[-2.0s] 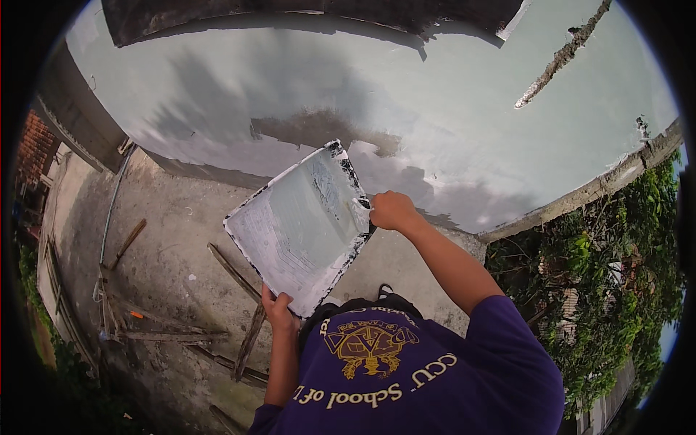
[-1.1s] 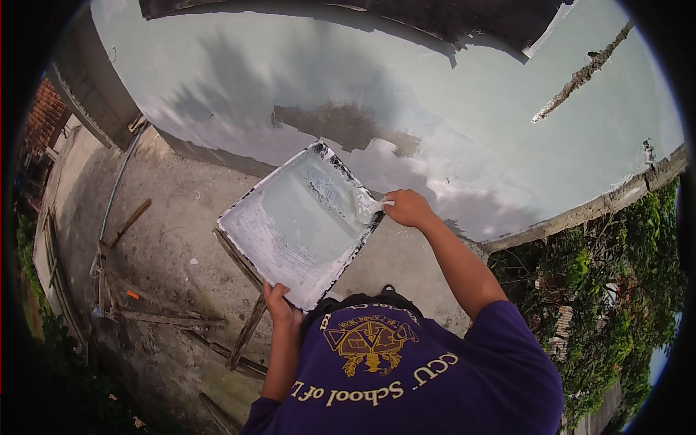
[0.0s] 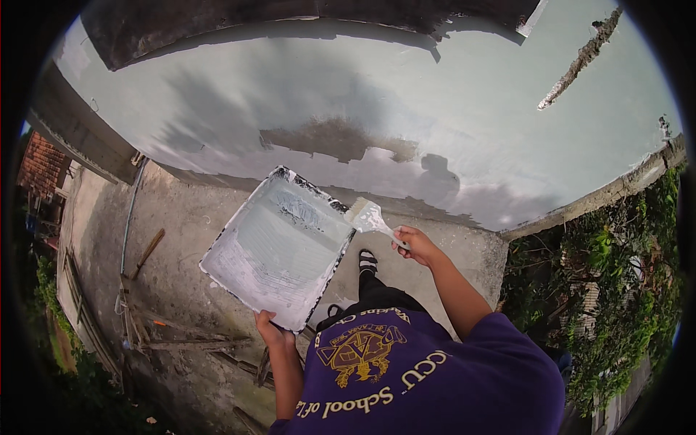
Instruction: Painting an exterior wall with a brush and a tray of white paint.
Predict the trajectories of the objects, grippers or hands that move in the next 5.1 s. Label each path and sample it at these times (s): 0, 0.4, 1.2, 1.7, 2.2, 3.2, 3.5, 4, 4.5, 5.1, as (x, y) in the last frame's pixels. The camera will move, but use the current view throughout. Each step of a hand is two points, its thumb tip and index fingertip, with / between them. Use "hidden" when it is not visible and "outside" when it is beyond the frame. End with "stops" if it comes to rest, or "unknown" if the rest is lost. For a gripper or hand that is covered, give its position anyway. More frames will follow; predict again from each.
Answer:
paint-coated rectangular tray: (280, 248) (284, 214) (272, 206) (275, 206) (275, 207) (276, 207) (275, 209) (276, 209) (281, 206) (284, 206)
wide white paintbrush: (372, 221) (370, 202) (408, 183) (406, 180) (402, 180) (400, 180) (395, 190) (404, 179) (414, 177) (412, 177)
left hand: (272, 314)/(262, 290) (272, 277)/(262, 257) (259, 265)/(256, 249) (260, 263)/(258, 249) unknown
right hand: (397, 233)/(394, 235) (392, 211)/(389, 213) (407, 195)/(403, 200) (405, 194)/(403, 200) (401, 190)/(399, 195) (397, 193)/(396, 195) (396, 200)/(395, 203) (405, 191)/(403, 194) (412, 189)/(411, 194) (411, 191)/(409, 201)

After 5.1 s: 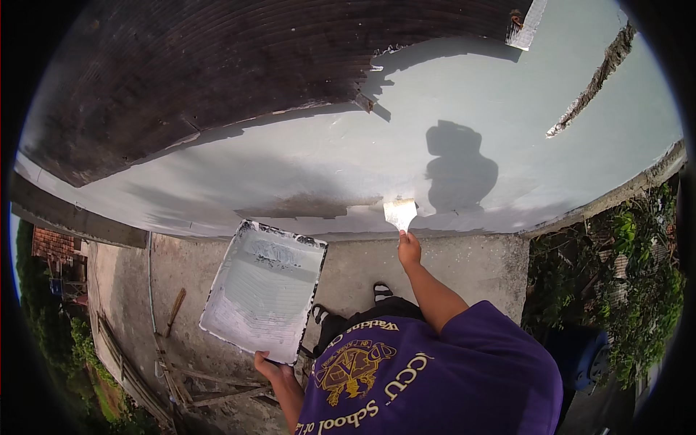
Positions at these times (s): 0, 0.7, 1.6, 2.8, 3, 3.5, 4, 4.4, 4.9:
paint-coated rectangular tray: (266, 290) (264, 290) (263, 295) (265, 289) (263, 292) (263, 287) (264, 299) (261, 307) (241, 318)
wide white paintbrush: (401, 215) (418, 227) (411, 224) (396, 230) (390, 216) (403, 228) (441, 182) (300, 299) (296, 287)
left hand: (266, 352)/(263, 332) (266, 351)/(262, 330) (273, 354)/(267, 336) (261, 350)/(259, 331) (261, 352)/(257, 333) (252, 346)/(252, 326) (246, 354)/(249, 331) (245, 361)/(244, 336) (246, 376)/(237, 349)
right hand: (402, 232)/(403, 242) (416, 237)/(415, 247) (412, 237)/(413, 245) (397, 239)/(394, 252) (391, 234)/(388, 247) (405, 240)/(404, 252) (441, 204)/(437, 216) (333, 315)/(336, 307) (316, 290)/(318, 282)

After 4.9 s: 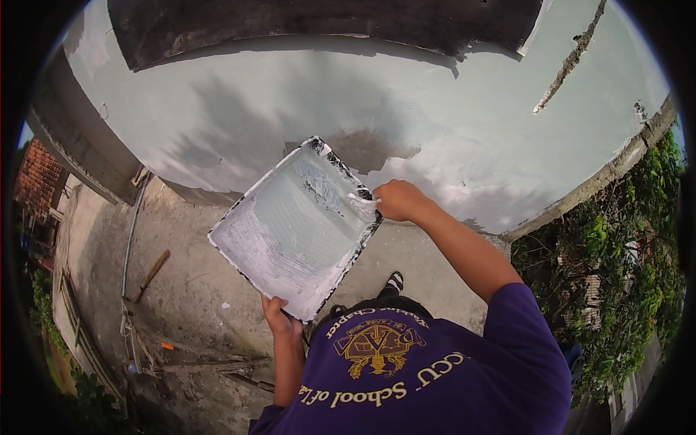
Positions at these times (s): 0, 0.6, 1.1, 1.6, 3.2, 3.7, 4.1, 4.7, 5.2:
paint-coated rectangular tray: (298, 228) (288, 233) (285, 231) (287, 242) (268, 208) (272, 201) (274, 207) (268, 216) (275, 210)
wide white paintbrush: (363, 203) (342, 207) (329, 195) (324, 202) (320, 184) (330, 176) (329, 186) (344, 181) (385, 192)
left hand: (285, 302)/(274, 272) (290, 306)/(273, 282) (300, 296)/(278, 280) (323, 303)/(295, 294) (269, 270)/(256, 250) (260, 267)/(251, 245) (264, 274)/(253, 250) (267, 277)/(257, 261) (259, 271)/(260, 253)
right hand: (386, 204)/(385, 201) (360, 201)/(359, 197) (347, 191)/(345, 189) (339, 190)/(335, 189) (339, 181)/(337, 179) (347, 180)/(345, 181) (346, 187)/(343, 186) (369, 192)/(366, 195) (390, 212)/(386, 218)

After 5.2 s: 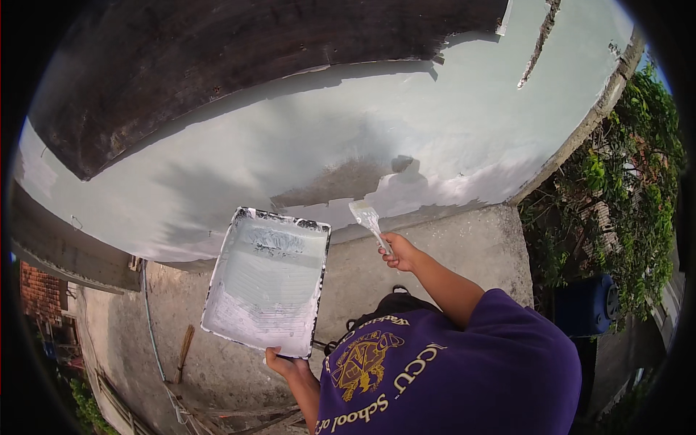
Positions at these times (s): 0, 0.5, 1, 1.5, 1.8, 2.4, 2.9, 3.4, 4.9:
paint-coated rectangular tray: (268, 282) (267, 285) (273, 283) (272, 271) (272, 258) (274, 263) (272, 267) (272, 267) (275, 260)
wide white paintbrush: (369, 220) (411, 184) (404, 196) (403, 195) (397, 185) (408, 175) (389, 191) (391, 205) (412, 207)
left hand: (277, 347)/(271, 325) (272, 350)/(267, 329) (274, 346)/(271, 331) (271, 334)/(268, 317) (269, 318)/(266, 304) (271, 323)/(267, 306) (270, 330)/(264, 313) (270, 330)/(264, 312) (270, 322)/(264, 304)
right hand: (381, 238)/(378, 245) (413, 202)/(410, 208) (408, 210)/(409, 218) (407, 207)/(410, 217) (401, 201)/(402, 207) (410, 194)/(411, 204) (395, 205)/(397, 215) (393, 211)/(395, 222) (417, 213)/(420, 222)

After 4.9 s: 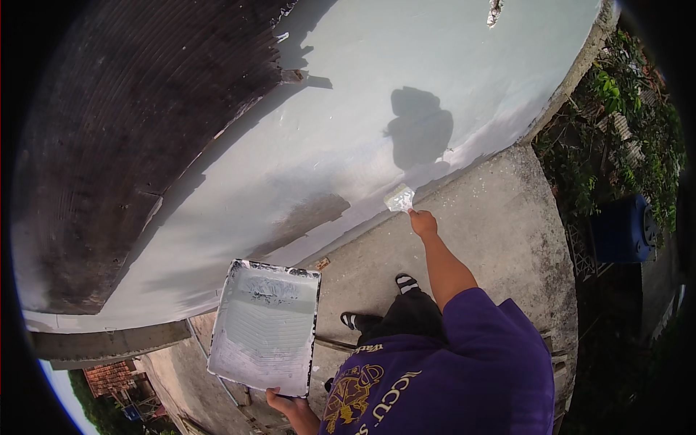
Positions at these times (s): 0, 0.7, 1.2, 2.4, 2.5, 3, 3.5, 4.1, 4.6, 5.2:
paint-coated rectangular tray: (265, 326) (275, 321) (276, 318) (278, 325) (280, 323) (277, 328) (276, 327) (279, 326) (279, 318) (287, 309)
wide white paintbrush: (402, 201) (404, 184) (452, 101) (443, 112) (453, 92) (391, 199) (364, 152) (378, 157) (411, 185) (451, 88)
left hand: (276, 386)/(271, 365) (286, 383)/(280, 361) (289, 376)/(285, 354) (293, 381)/(288, 361) (292, 380)/(289, 360) (293, 383)/(289, 364) (292, 382)/(288, 363) (292, 382)/(287, 362) (294, 378)/(288, 356) (295, 370)/(292, 348)
right hand: (410, 208)/(416, 215) (414, 194)/(418, 202) (466, 126)/(460, 143) (455, 137)/(457, 152) (462, 130)/(457, 146) (395, 204)/(399, 218) (381, 178)/(381, 196) (395, 177)/(392, 194) (421, 193)/(424, 206) (469, 117)/(463, 138)

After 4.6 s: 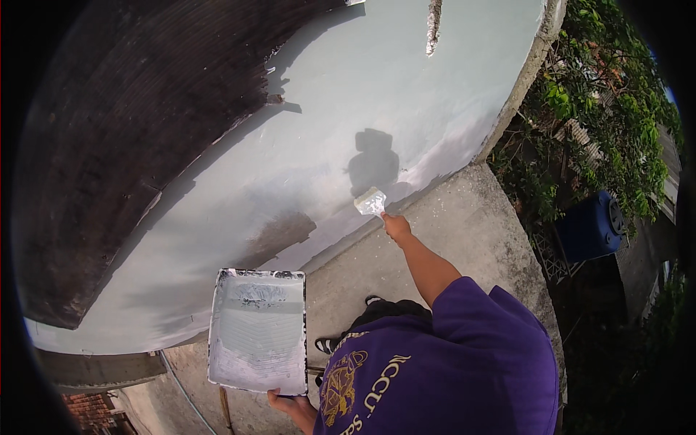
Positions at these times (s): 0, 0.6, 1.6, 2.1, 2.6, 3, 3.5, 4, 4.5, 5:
paint-coated rectangular tray: (258, 331) (265, 322) (270, 332) (266, 334) (262, 347) (262, 351) (258, 352) (255, 351) (258, 350) (263, 350)
wide white paintbrush: (373, 204) (402, 112) (388, 185) (305, 298) (271, 299) (278, 306) (282, 300) (279, 295) (283, 308) (283, 302)
left hand: (276, 389)/(269, 369) (276, 381)/(272, 361) (278, 391)/(274, 370) (278, 395)/(264, 372) (288, 404)/(270, 384) (293, 406)/(274, 388) (294, 408)/(275, 394) (293, 404)/(274, 394) (297, 400)/(276, 389) (297, 397)/(278, 385)
right hand: (383, 211)/(386, 223) (418, 135)/(414, 153) (400, 209)/(396, 222) (334, 300)/(332, 289) (290, 297)/(289, 292) (294, 299)/(293, 296) (293, 290)/(290, 285) (291, 285)/(289, 281) (291, 291)/(289, 286) (295, 295)/(295, 291)

